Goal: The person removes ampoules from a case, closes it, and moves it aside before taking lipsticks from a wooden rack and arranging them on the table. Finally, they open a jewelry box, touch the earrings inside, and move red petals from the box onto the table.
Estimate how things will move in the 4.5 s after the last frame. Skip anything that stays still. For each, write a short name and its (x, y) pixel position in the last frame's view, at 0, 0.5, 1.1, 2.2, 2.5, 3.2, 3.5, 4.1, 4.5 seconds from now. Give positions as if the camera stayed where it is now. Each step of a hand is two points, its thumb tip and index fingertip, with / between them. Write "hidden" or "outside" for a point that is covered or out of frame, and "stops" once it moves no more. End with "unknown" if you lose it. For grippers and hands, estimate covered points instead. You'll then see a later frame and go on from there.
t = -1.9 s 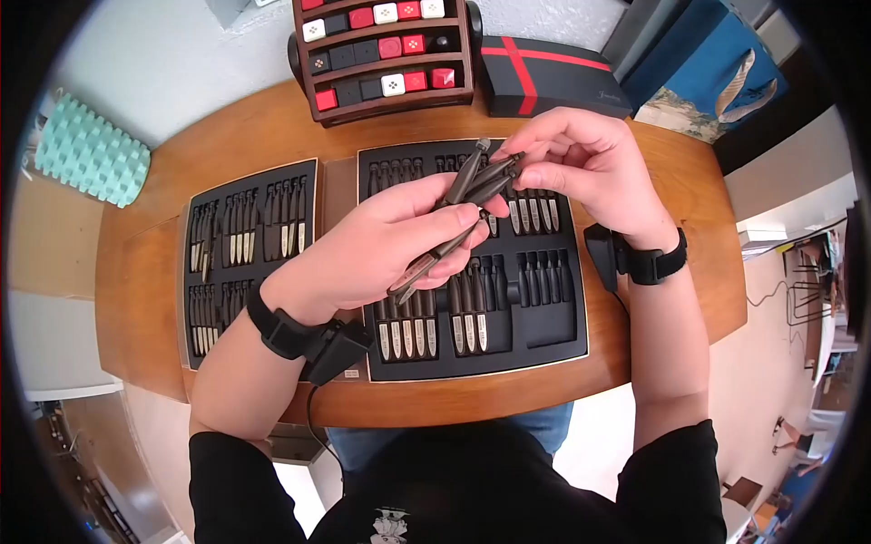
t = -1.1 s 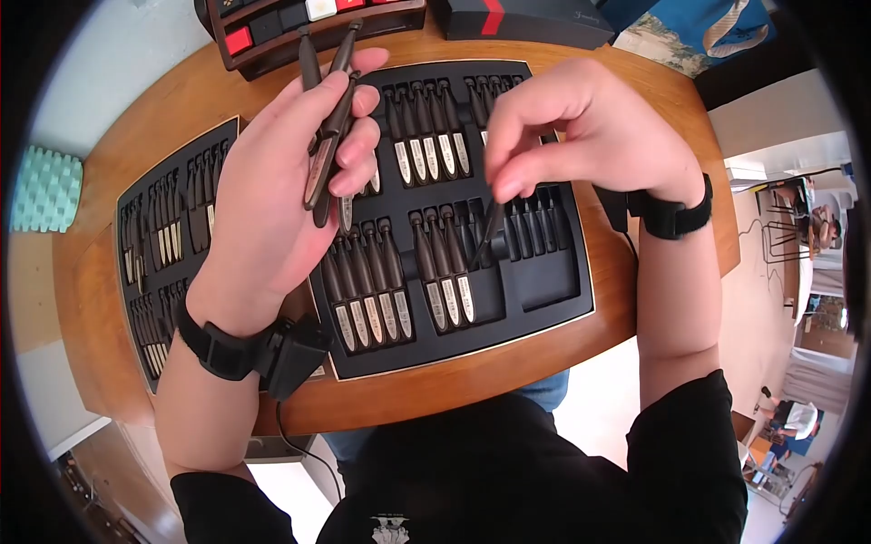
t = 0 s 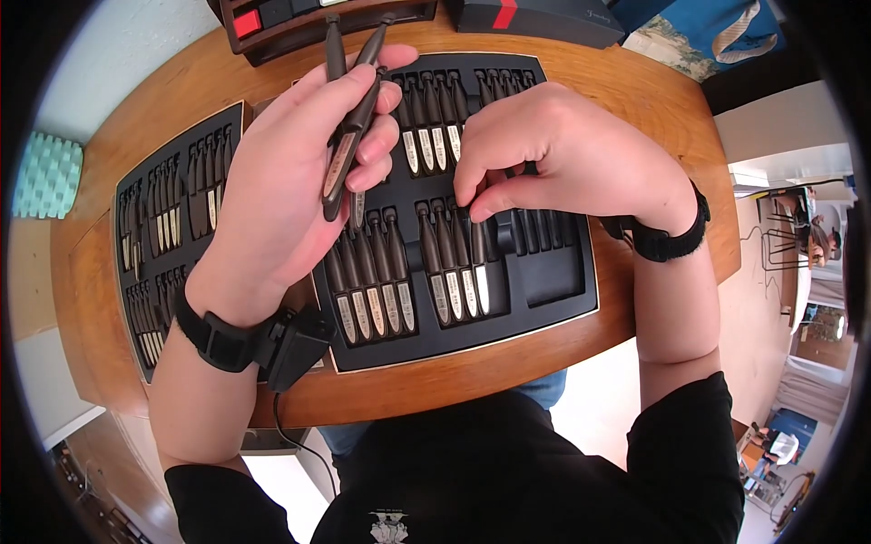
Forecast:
brown ampoule with gold label: (352, 120) (410, 130) (466, 52) (498, 255) stops
brown ampoule with gold label: hidden hidden hidden (347, 106) (353, 101) (454, 88) (450, 87) (537, 123) (529, 252)
brown ampoule with gold label: hidden hidden hidden hidden hidden (414, 198) (416, 184) (366, 141) (366, 166)
left hand: (356, 67)/(405, 54) (417, 103)/(463, 109) (398, 84)/(444, 82) (379, 71)/(419, 65) (384, 73)/(424, 68) (442, 111)/(489, 152) (435, 101)/(482, 148) (399, 79)/(446, 88) (392, 77)/(441, 77)
right hand: (477, 213)/(476, 200) (480, 84)/(463, 46) (549, 21)/(532, 8) (507, 208)/(500, 210) (499, 173)/(492, 167) (517, 67)/(504, 37) (522, 51)/(506, 39) (582, 68)/(570, 54) (529, 201)/(523, 196)

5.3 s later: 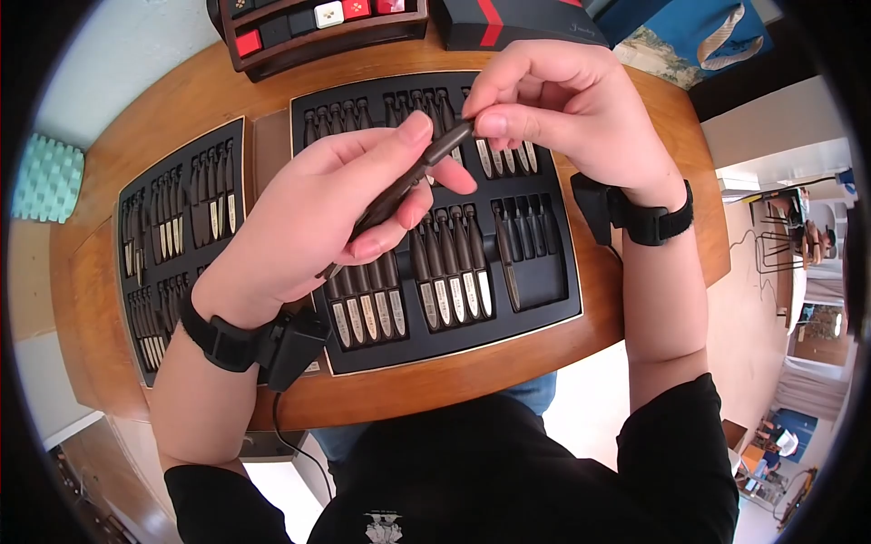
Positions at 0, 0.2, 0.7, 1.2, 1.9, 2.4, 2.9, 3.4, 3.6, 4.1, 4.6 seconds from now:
brown ampoule with gold label: (415, 174) (415, 143) (402, 145) (466, 116) (531, 253) (520, 254) stops
brown ampoule with gold label: hidden hidden hidden hidden (368, 180) (387, 167) (429, 179) (527, 173) (536, 249) stops
brown ampoule with gold label: hidden hidden hidden hidden hidden (372, 153) (397, 166) (376, 160) (367, 159) (376, 155) (404, 154)
left hand: (429, 134)/(456, 190) (415, 120)/(440, 167) (403, 123)/(434, 135) (404, 133)/(437, 128) (386, 116)/(415, 90) (400, 131)/(430, 102) (440, 154)/(454, 137) (393, 103)/(438, 135) (377, 104)/(435, 122) (384, 107)/(428, 103) (401, 119)/(442, 112)
right hand: (481, 128)/(471, 116) (494, 143)/(524, 116) (500, 234)/(516, 196) (528, 69)/(526, 58) (539, 214)/(535, 201) (513, 196)/(519, 181) (485, 154)/(462, 127) (561, 117)/(547, 92) (556, 208)/(546, 192) (537, 210)/(532, 198) (531, 209)/(531, 193)

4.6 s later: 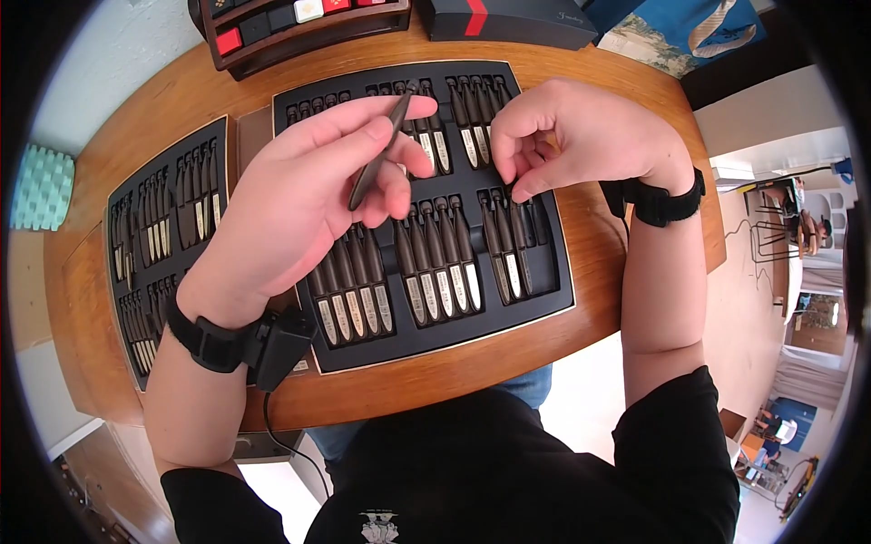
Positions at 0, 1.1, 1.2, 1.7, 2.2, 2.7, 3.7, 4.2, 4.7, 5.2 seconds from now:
brown ampoule with gold label: (381, 147) (528, 192) (536, 223) (538, 233) (545, 242) stops
brown ampoule with gold label: hidden hidden hidden hidden hidden (86, 294) (267, 285) (511, 272) (626, 241) (579, 246)
left hand: (378, 112)/(422, 103) (364, 82)/(415, 132) (366, 84)/(416, 130) (368, 85)/(418, 129) (371, 87)/(417, 131) (440, 153)/(449, 171) (198, 269)/(199, 262) (427, 279)/(411, 249) (226, 353)/(195, 311) (142, 352)/(121, 324)
right hand: (517, 200)/(517, 184) (557, 116)/(548, 102) (555, 159)/(545, 151) (546, 174)/(536, 174) (530, 181)/(525, 175) (526, 144)/(542, 144) (528, 128)/(542, 137) (525, 209)/(496, 190) (585, 185)/(575, 177) (552, 205)/(549, 191)

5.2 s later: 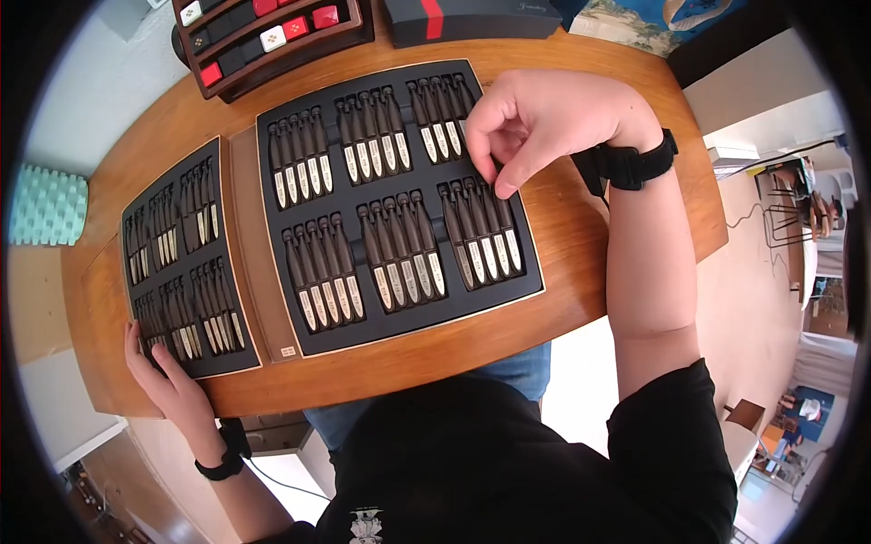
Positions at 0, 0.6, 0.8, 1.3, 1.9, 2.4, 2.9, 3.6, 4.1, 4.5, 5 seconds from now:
brown ampoule case with black trays: (250, 242) (250, 242) (250, 242) (245, 247) (244, 249) (218, 263) (193, 279) (373, 185) (422, 174) (414, 181) (420, 190)
left hand: (151, 346)/(134, 323) (139, 351)/(129, 337) (144, 348)/(135, 336) (139, 361)/(126, 336) (127, 362)/(138, 331) (101, 378)/(109, 333) (104, 417)/(94, 362) (456, 365)/(482, 249) (320, 352)/(300, 260) (317, 356)/(291, 274) (329, 367)/(315, 296)
right hand: (503, 192)/(499, 178) (467, 75)/(480, 74) (523, 138)/(542, 120) (524, 245)/(508, 173) (557, 235)/(504, 214) (559, 241)/(505, 224) (570, 263)/(490, 236) (566, 271)/(490, 221) (577, 246)/(524, 215) (601, 227)/(574, 200) (575, 239)/(555, 216)

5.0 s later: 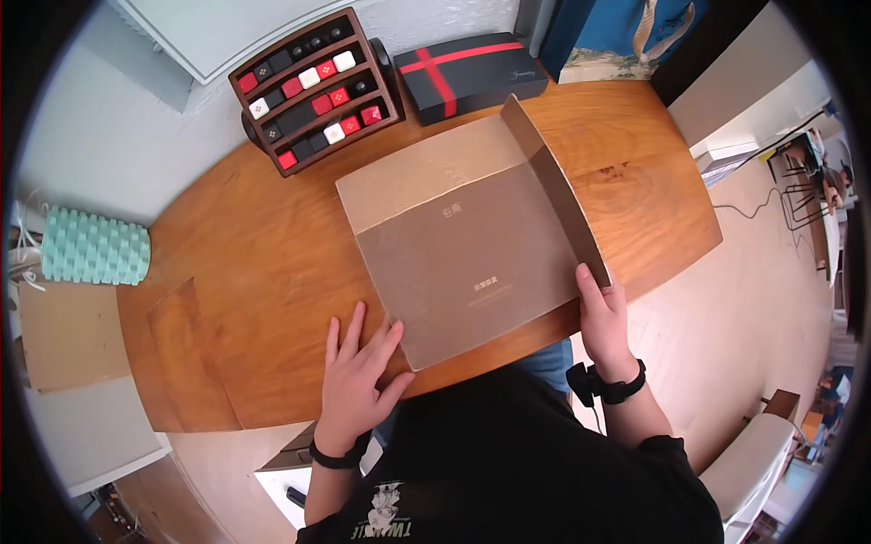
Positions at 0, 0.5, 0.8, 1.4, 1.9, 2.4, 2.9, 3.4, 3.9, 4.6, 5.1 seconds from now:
brown ampoule case with black trays: (470, 242) (465, 241) (465, 240) (455, 238) (351, 288) (358, 282) (356, 284) (364, 279) stops
left hand: (410, 374)/(401, 322) (401, 369)/(397, 321) (401, 369)/(396, 321) (401, 372)/(379, 318) (290, 414)/(254, 380) (258, 391)/(298, 403) (245, 393)/(227, 379) (254, 382)/(235, 360) stops
right hand: (581, 266)/(567, 250) (584, 264)/(565, 250) (584, 265)/(567, 246) (580, 298)/(582, 240) (342, 464)/(274, 395) (564, 275)/(565, 236) (564, 274)/(569, 234) (448, 184)/(497, 132) (387, 191)/(460, 134) (395, 202)/(420, 153) (418, 207)/(425, 163)

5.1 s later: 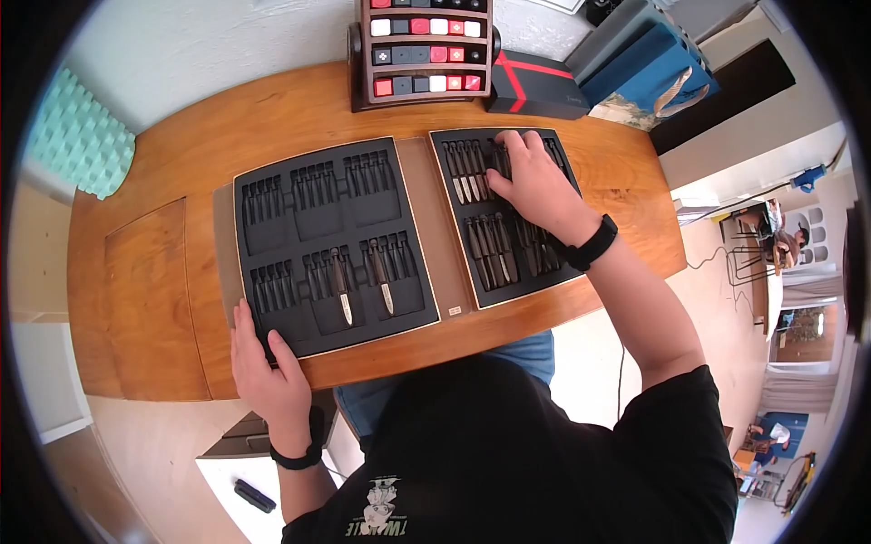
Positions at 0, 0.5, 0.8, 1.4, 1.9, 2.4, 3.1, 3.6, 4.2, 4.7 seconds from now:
bunch of brown ampoules: (501, 163) (500, 167) (495, 160) (317, 187) (331, 204) stops
left hand: (267, 335)/(244, 304) (268, 335)/(245, 303) (268, 335)/(245, 303) (267, 326)/(243, 287) (266, 321)/(245, 283) unknown
right hand: (490, 174)/(503, 139) (494, 178)/(495, 150) (496, 171)/(496, 142) (343, 202)/(330, 177) (505, 141)/(521, 117) (543, 173)/(569, 173) (541, 165)/(544, 167) (554, 177)/(558, 174) (561, 161)/(567, 161) (567, 157)/(570, 158)

